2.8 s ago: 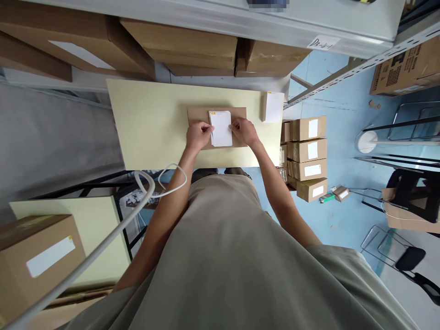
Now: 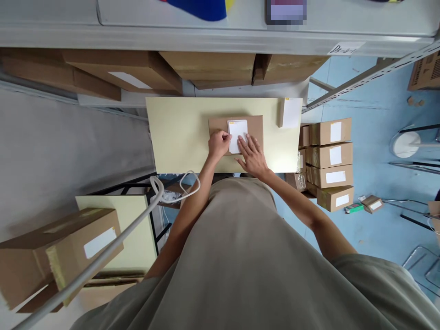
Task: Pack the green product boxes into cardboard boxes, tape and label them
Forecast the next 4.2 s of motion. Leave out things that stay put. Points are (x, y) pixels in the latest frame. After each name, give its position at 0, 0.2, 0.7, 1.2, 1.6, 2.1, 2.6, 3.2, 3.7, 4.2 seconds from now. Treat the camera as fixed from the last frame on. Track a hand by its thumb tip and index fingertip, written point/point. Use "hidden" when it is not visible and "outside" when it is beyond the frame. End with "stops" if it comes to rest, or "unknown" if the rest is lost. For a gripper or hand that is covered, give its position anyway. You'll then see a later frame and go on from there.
sealed brown cardboard box: (236, 134) (236, 134) (236, 134) (236, 134) (236, 134) (236, 134) (236, 134) (236, 136) (232, 166) (254, 174)
white shipping label: (238, 136) (238, 136) (237, 136) (237, 136) (236, 136) (235, 136) (236, 137) (238, 132) (237, 149) (260, 157)
left hand: (230, 136)/(231, 139) (230, 135)/(231, 139) (230, 136)/(231, 139) (230, 135)/(231, 139) (228, 134)/(229, 139) (222, 134)/(223, 131) (224, 135)/(224, 130) (205, 148)/(213, 148) (202, 153)/(205, 150) (230, 162)/(231, 169)
right hand: (235, 159)/(233, 141) (239, 151)/(237, 135) (237, 150)/(233, 135) (232, 149)/(231, 131) (234, 146)/(232, 131) (231, 141)/(231, 124) (230, 138)/(235, 118) (262, 154)/(262, 147) (262, 167)/(261, 161) (283, 182)/(281, 175)

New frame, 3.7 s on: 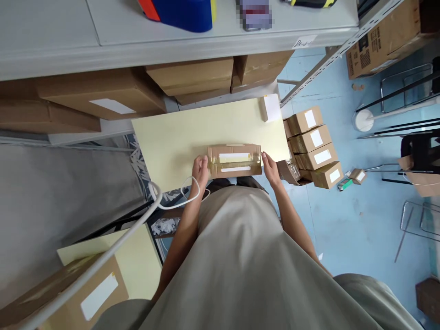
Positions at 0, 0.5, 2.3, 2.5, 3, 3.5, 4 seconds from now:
sealed brown cardboard box: (234, 160) (256, 162) hidden (311, 116) stops
white shipping label: (235, 145) (258, 145) hidden (315, 114) (318, 113) (318, 113) hidden
left hand: (203, 154)/(204, 153) (234, 154)/(235, 163) (319, 143)/(318, 145) (316, 144)/(314, 145) (307, 139)/(305, 140) (268, 159)/(266, 156) (178, 250)/(180, 239)
right hand: (263, 152)/(259, 151) (286, 159)/(280, 159) unknown

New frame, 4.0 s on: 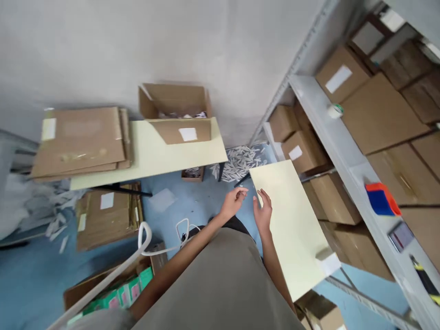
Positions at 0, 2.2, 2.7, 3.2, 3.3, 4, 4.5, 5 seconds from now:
green product box: hidden (127, 299) (147, 284) (128, 291) (120, 295) (119, 282) (226, 229) (277, 220)
left hand: (245, 192)/(248, 192) (138, 306)/(143, 305) (148, 298)/(153, 295) unknown
right hand: (255, 197)/(256, 190) (132, 288)/(140, 284) (143, 277)/(149, 271) (123, 280)/(134, 268) (121, 280)/(131, 267) (133, 284)/(144, 258) (240, 242)/(240, 224) (275, 237)/(279, 227)

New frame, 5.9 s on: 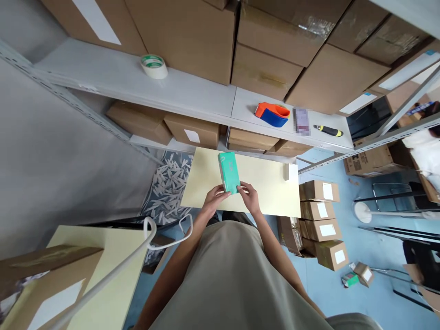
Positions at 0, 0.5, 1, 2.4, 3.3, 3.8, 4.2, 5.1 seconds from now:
green product box: (229, 172) (231, 171) (222, 171) (230, 174) (229, 178) (227, 179) (231, 180) (237, 185)
left hand: (232, 193)/(227, 186) (224, 190)/(219, 185) (220, 192)/(212, 187) (219, 188)/(214, 190) (223, 195)/(217, 188) (223, 194)/(217, 187) (227, 198)/(217, 184) (224, 199)/(223, 188)
right hand: (238, 186)/(237, 182) (231, 186)/(238, 173) (222, 183)/(229, 173) (231, 180)/(238, 173) (231, 184)/(238, 178) (232, 185)/(240, 179) (231, 185)/(240, 180) (245, 177)/(248, 170)

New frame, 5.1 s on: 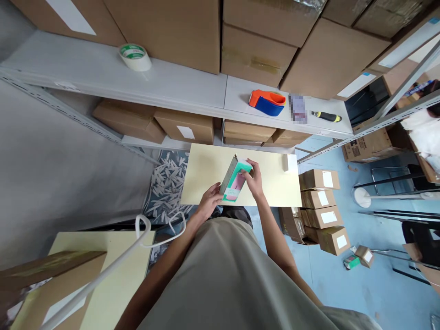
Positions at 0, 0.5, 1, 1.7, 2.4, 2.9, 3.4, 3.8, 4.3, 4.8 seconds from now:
green product box: (235, 179) (225, 193) (225, 192) (236, 170) (223, 184) (226, 174) (212, 192) (214, 185) (202, 161) (202, 161)
left hand: (223, 194)/(221, 184) (211, 181)/(213, 177) (212, 180)/(214, 174) (225, 189)/(221, 180) (224, 171)/(220, 164) (212, 185)/(208, 183) unknown
right hand: (242, 170)/(246, 163) (228, 207)/(226, 190) (230, 207)/(227, 188) (245, 151)/(244, 157) (228, 192)/(222, 197) (239, 166)/(241, 167) (221, 208)/(213, 203) (222, 192)/(219, 181) (203, 152)/(204, 148) (197, 158)/(194, 151)

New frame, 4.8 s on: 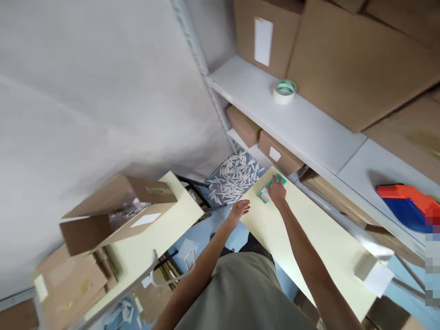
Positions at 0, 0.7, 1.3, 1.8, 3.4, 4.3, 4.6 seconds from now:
foldable brown cardboard carton: (69, 286) (69, 286) (72, 284) hidden (311, 252) (307, 248) (305, 244)
left hand: (250, 203)/(249, 203) (102, 290)/(104, 291) (85, 299)/(84, 304) unknown
right hand: (269, 186)/(272, 176) (128, 268)/(137, 255) (96, 309)/(115, 287) (103, 311)/(120, 291) (348, 301)/(346, 297) (355, 283)/(344, 265) (335, 272)/(336, 260)

